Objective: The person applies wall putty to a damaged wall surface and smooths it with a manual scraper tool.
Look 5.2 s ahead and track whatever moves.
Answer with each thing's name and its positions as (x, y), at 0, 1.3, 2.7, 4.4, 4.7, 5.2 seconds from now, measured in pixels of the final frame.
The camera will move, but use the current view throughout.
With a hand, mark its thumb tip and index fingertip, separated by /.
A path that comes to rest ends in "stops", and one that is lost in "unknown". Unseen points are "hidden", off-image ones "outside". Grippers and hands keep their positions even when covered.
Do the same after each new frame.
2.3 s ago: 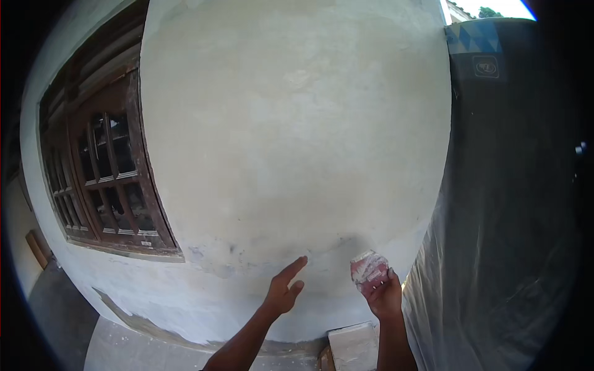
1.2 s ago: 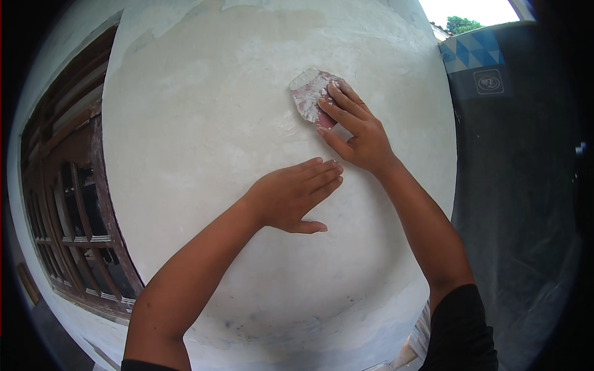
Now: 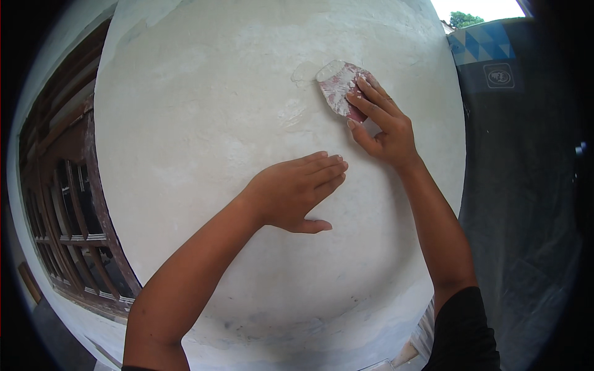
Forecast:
putty-smeared red scraper: (345, 90) (348, 90) (341, 90) (370, 119) (329, 90) (324, 85)
right hand: (350, 122)/(347, 99) (355, 121)/(353, 96) (351, 121)/(346, 101) (367, 150)/(367, 128) (339, 124)/(334, 101) (337, 119)/(331, 98)

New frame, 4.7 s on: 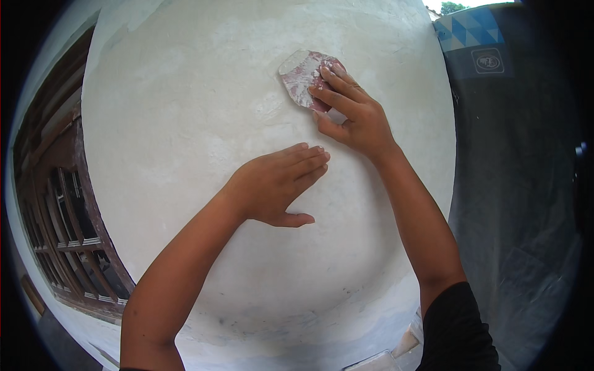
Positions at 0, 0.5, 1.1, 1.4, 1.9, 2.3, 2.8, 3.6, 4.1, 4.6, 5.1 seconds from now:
putty-smeared red scraper: (310, 81) (304, 77) (314, 97) (321, 77) (321, 88) (332, 90) (317, 92) (326, 77) (329, 84) (328, 86) (326, 94)
right hand: (321, 115)/(315, 92) (319, 110)/(311, 89) (329, 127)/(321, 107) (333, 111)/(327, 89) (334, 122)/(328, 101) (343, 125)/(338, 103) (334, 125)/(328, 105) (334, 111)/(330, 88) (339, 121)/(335, 97) (337, 124)/(334, 101) (336, 130)/(331, 107)

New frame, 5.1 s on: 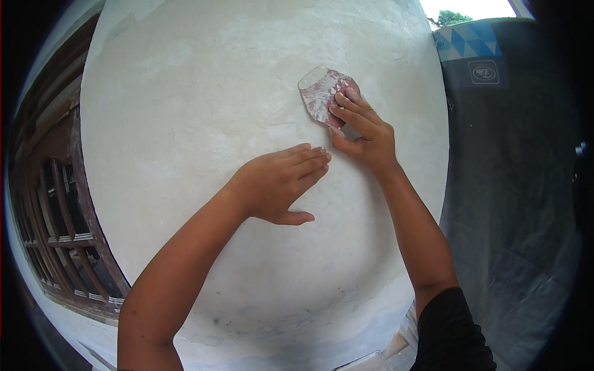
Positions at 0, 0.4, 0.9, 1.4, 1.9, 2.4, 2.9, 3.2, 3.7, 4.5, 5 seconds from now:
putty-smeared red scraper: (328, 96) (325, 87) (326, 76) (380, 155) (349, 368) outside outside outside outside outside outside
right hand: (335, 132)/(333, 110) (334, 123)/(333, 102) (331, 110)/(330, 89) (382, 191)/(388, 170) (361, 370)/(363, 368) outside outside outside outside outside outside

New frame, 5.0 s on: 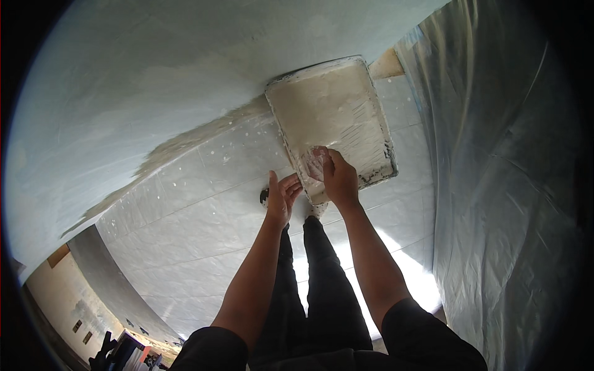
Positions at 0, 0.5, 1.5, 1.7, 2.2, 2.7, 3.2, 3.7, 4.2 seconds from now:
putty-smeared red scraper: (316, 163) (320, 165) (317, 164) (316, 164) (318, 167) (334, 163) (389, 147) (434, 114) hidden
left hand: (268, 171)/(300, 174) (269, 171)/(302, 174) (271, 172)/(302, 174) (271, 172)/(302, 174) (272, 172)/(303, 174) (254, 185)/(279, 182) (218, 190)/(262, 171) (93, 232)/(139, 141) unknown
right hand: (328, 158)/(328, 150) (330, 161)/(330, 152) (329, 159)/(329, 152) (327, 159)/(326, 152) (330, 156)/(328, 148) (350, 166)/(346, 156) (437, 150)/(408, 138) (498, 140)/(461, 92) unknown

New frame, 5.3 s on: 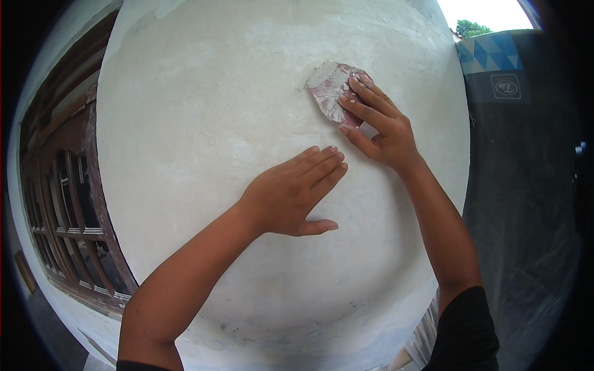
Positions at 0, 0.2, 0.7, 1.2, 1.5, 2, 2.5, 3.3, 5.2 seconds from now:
putty-smeared red scraper: (338, 94) (335, 101) (342, 96) (328, 98) (333, 97) (346, 107) (342, 86) hidden (363, 105)
right hand: (342, 126)/(340, 103) (343, 134)/(340, 112) (344, 130)/(342, 107) (338, 132)/(335, 110) (340, 133)/(336, 111) (347, 139)/(345, 117) (346, 119)/(345, 97) unknown

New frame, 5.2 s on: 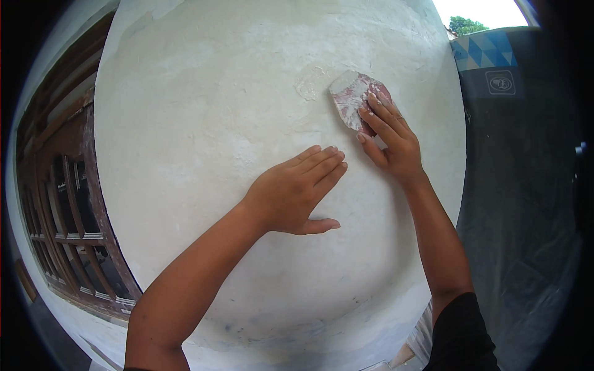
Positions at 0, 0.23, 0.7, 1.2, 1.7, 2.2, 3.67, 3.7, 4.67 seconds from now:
putty-smeared red scraper: (360, 103) (326, 97) (325, 106) (337, 114) (355, 116) (362, 123) (341, 116) (347, 121) (318, 95)
right hand: (354, 133)/(354, 112) (335, 128)/(331, 106) (334, 138)/(332, 117) (344, 147)/(341, 126) (358, 144)/(356, 122) (362, 152)/(360, 129) (345, 151)/(343, 128) (351, 156)/(349, 133) (327, 129)/(323, 106)

